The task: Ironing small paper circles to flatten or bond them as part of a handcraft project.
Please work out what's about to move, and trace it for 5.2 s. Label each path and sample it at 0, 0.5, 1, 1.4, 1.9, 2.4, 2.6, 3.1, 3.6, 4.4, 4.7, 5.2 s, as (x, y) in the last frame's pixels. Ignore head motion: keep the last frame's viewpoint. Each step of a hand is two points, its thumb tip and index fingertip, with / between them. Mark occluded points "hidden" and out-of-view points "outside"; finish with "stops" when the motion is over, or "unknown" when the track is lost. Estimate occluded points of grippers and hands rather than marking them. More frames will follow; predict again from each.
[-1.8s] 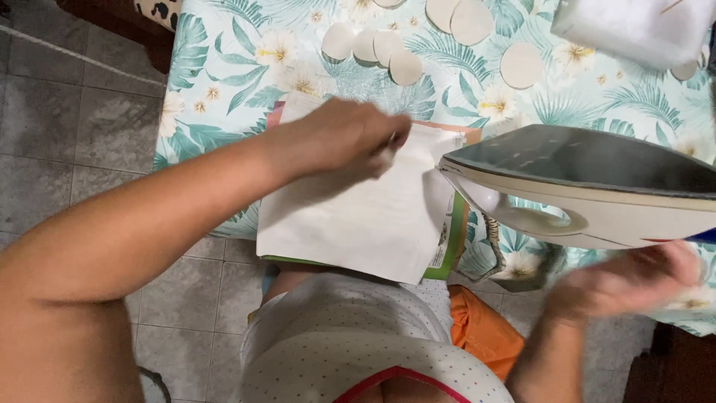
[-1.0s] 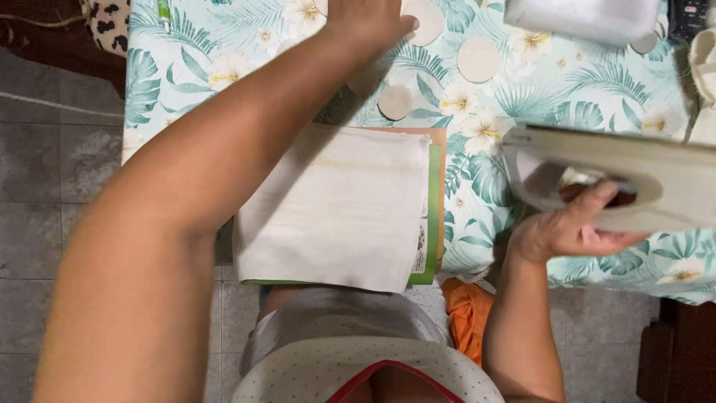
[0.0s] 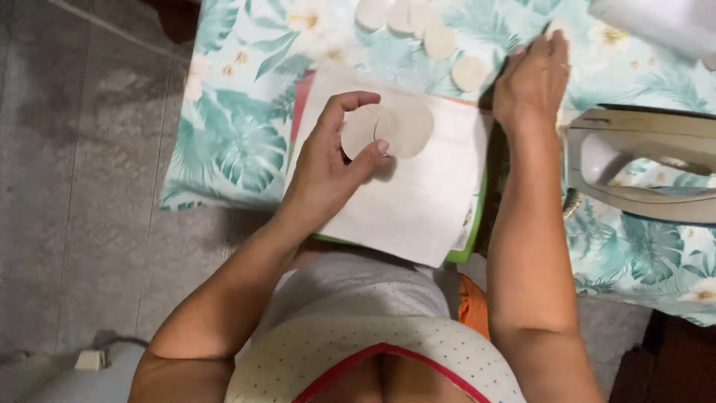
large cream paper circle: (361, 132) (313, 145) (338, 139) (344, 134) (347, 133) (345, 132) (345, 132) (345, 132) (345, 132) (345, 132) (344, 130) (340, 125)
large cream paper circle: (405, 125) (344, 142) (365, 147) (368, 147) (372, 145) (372, 142) (372, 142) (372, 142) (372, 142) (372, 142) (368, 142) (406, 134)
large cream paper circle: (554, 31) (407, 140) (420, 151) (422, 163) (422, 154) (407, 169) (418, 174) (420, 171) (412, 186) (345, 177) (343, 183) (343, 183)
left hand: (386, 141)/(377, 100) (331, 152)/(315, 121) (353, 152)/(338, 119) (356, 149)/(343, 115) (359, 147)/(342, 106) (402, 187)/(408, 171) (410, 191)/(418, 179) (415, 204)/(423, 189) (402, 200)/(403, 177) (326, 177)/(326, 158) (334, 142)/(320, 123) (324, 127)/(318, 116)
right hand: (528, 45)/(534, 42) (392, 196)/(398, 165) (416, 201)/(429, 164) (404, 219)/(415, 186) (415, 194)/(414, 182) (430, 185)/(455, 171) (428, 192)/(452, 175) (426, 189)/(451, 174) (419, 195)/(446, 177) (412, 179)/(414, 162) (384, 156)/(379, 148) (419, 131)/(419, 122)

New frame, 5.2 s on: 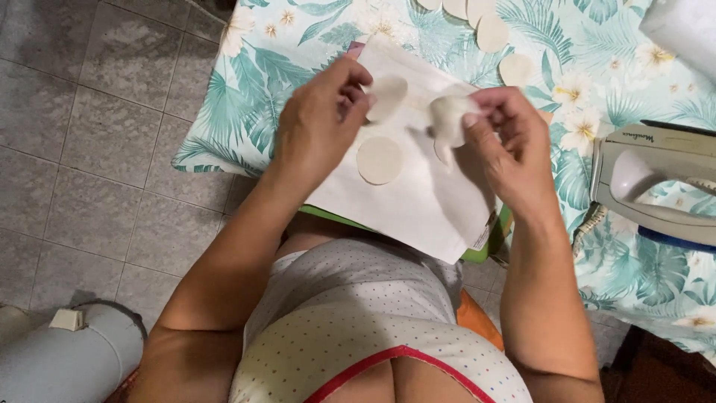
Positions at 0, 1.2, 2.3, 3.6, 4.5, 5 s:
large cream paper circle: (385, 98) (373, 122) (384, 145) (367, 133) (367, 127) (367, 127)
large cream paper circle: (452, 118) hidden (401, 100) stops
large cream paper circle: (379, 160) (379, 160) (408, 179) (408, 164) stops
large cream paper circle: (450, 150) (450, 150) (450, 150) (444, 112) stops
large cream paper circle: hidden hidden (462, 187) (462, 187) (483, 143) (488, 127)
left hand: (368, 98)/(364, 85) (352, 126)/(349, 112) (389, 185)/(401, 174) (355, 125)/(345, 115) (395, 164)/(401, 140) (391, 157)/(402, 135)
right hand: (466, 116)/(467, 108) (402, 97)/(410, 74) (488, 154)/(501, 138) (464, 96)/(468, 101) (495, 129)/(503, 134) (500, 39)/(517, 15)

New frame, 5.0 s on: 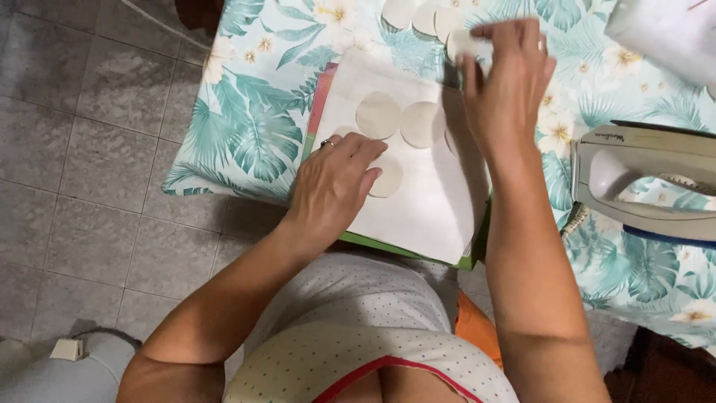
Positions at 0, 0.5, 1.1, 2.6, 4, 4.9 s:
large cream paper circle: (345, 135) (345, 135) (345, 135) (345, 135) (342, 140) (352, 112)
large cream paper circle: (456, 137) (456, 137) (456, 137) (456, 137) (456, 137) (476, 133)
large cream paper circle: hidden hidden (434, 189) (443, 183) hidden (444, 164)
large cream paper circle: hidden hidden (430, 190) (412, 212) hidden (412, 196)
left hand: (372, 172)/(381, 151) (352, 177)/(351, 162) (426, 217)/(440, 206) (398, 215)/(411, 209) (340, 135)/(323, 111) (365, 94)/(353, 82)
right hand: (467, 55)/(479, 33) (482, 6)/(488, 9) (440, 207)/(436, 197) (465, 191)/(453, 180) (385, 195)/(397, 167) (461, 175)/(455, 154)

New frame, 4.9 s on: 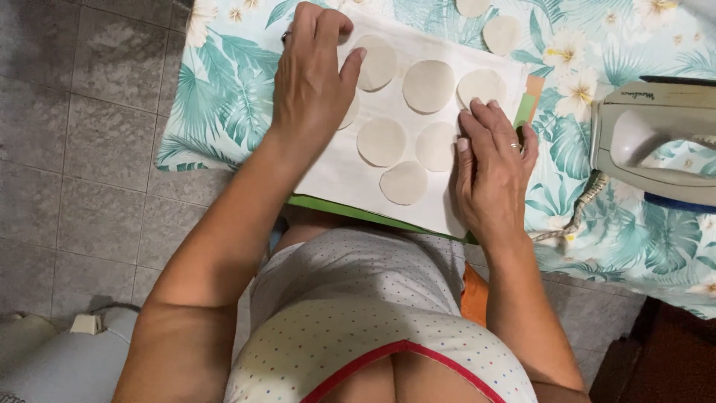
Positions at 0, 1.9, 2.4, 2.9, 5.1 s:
stack of white and colored sheets: (408, 129) (420, 108) (418, 97) (416, 109) (416, 109)
blue water spray bottle: (679, 205) (679, 205) (670, 297) (663, 359) (697, 226)
large cream paper circle: (373, 63) (383, 37) stops
large cream paper circle: (482, 92) (493, 71) stops
left hand: (358, 51)/(344, 36) (370, 188)/(381, 187) (363, 190)/(372, 177) (360, 186)/(366, 176) outside

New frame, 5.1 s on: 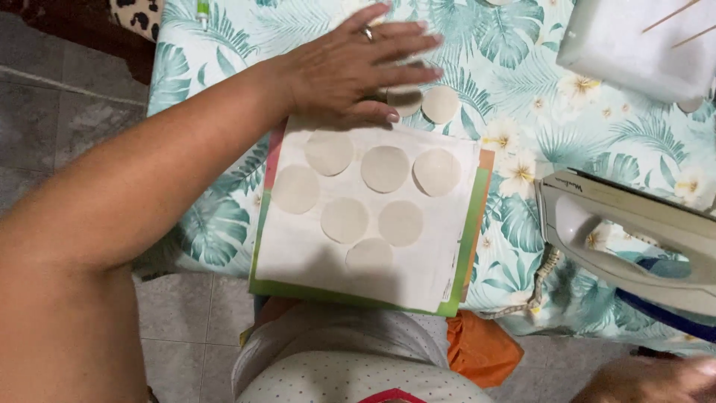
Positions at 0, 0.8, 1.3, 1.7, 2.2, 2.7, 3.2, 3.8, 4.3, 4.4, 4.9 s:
white clothes iron: (632, 241) (632, 241) (603, 229) (604, 230) (623, 239) (620, 289) (467, 348) (457, 328) (455, 334) (456, 337) (494, 357)
small cream paper circle: (405, 100) (399, 99) (412, 70) (409, 63) (454, 53) (420, 264) (399, 269) (399, 269) (399, 269) (399, 269) (413, 266)
left hand: (401, 122)/(442, 77) (398, 113)/(400, 88) (416, 71)/(422, 47) (411, 60)/(418, 39) (454, 44)/(457, 31) (422, 255)/(429, 243) (402, 231)/(414, 227) (383, 239)/(392, 232) (407, 234)/(419, 241) (409, 233)/(427, 244) (399, 249)/(421, 237)
right hand: (697, 347)/(705, 360) (568, 293)/(580, 302) (578, 281)/(658, 273) (577, 272)/(659, 263) (585, 268)/(643, 263) outside/(682, 333) (479, 366)/(471, 310) (467, 339)/(468, 301) (463, 351)/(459, 310) (465, 359)/(458, 315) (505, 396)/(483, 339)

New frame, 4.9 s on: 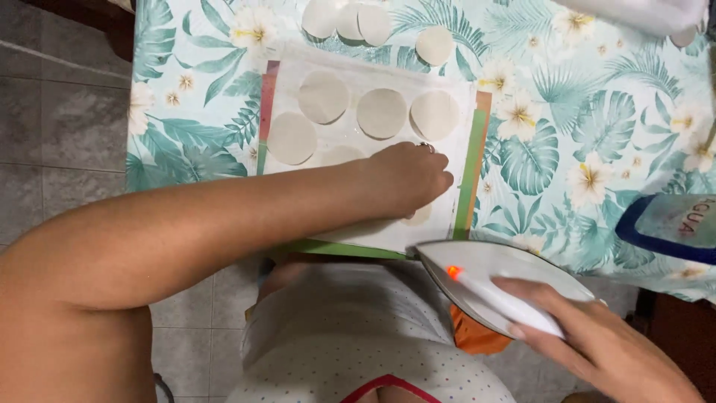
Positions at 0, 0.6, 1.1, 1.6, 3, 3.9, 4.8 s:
white clothes iron: (503, 293) (545, 298) (550, 289) (554, 285) (469, 269) (606, 289) (590, 258)
small cream paper circle: (417, 213) (462, 41) outside outside stops
small cream paper circle: (434, 45) (434, 45) (434, 45) (439, 46) (408, 216) (415, 220) outside
left hand: (402, 203)/(423, 188) (456, 37)/(445, 38) outside (441, 41)/(439, 31) (415, 177)/(420, 180) (398, 189)/(413, 201) (380, 22)/outside
right hand: (516, 329)/(491, 281) (575, 340)/(576, 289) (576, 333)/(583, 283) (578, 330)/(586, 276) (478, 285)/(470, 249) (615, 334)/(629, 289) (599, 297)/(630, 263)

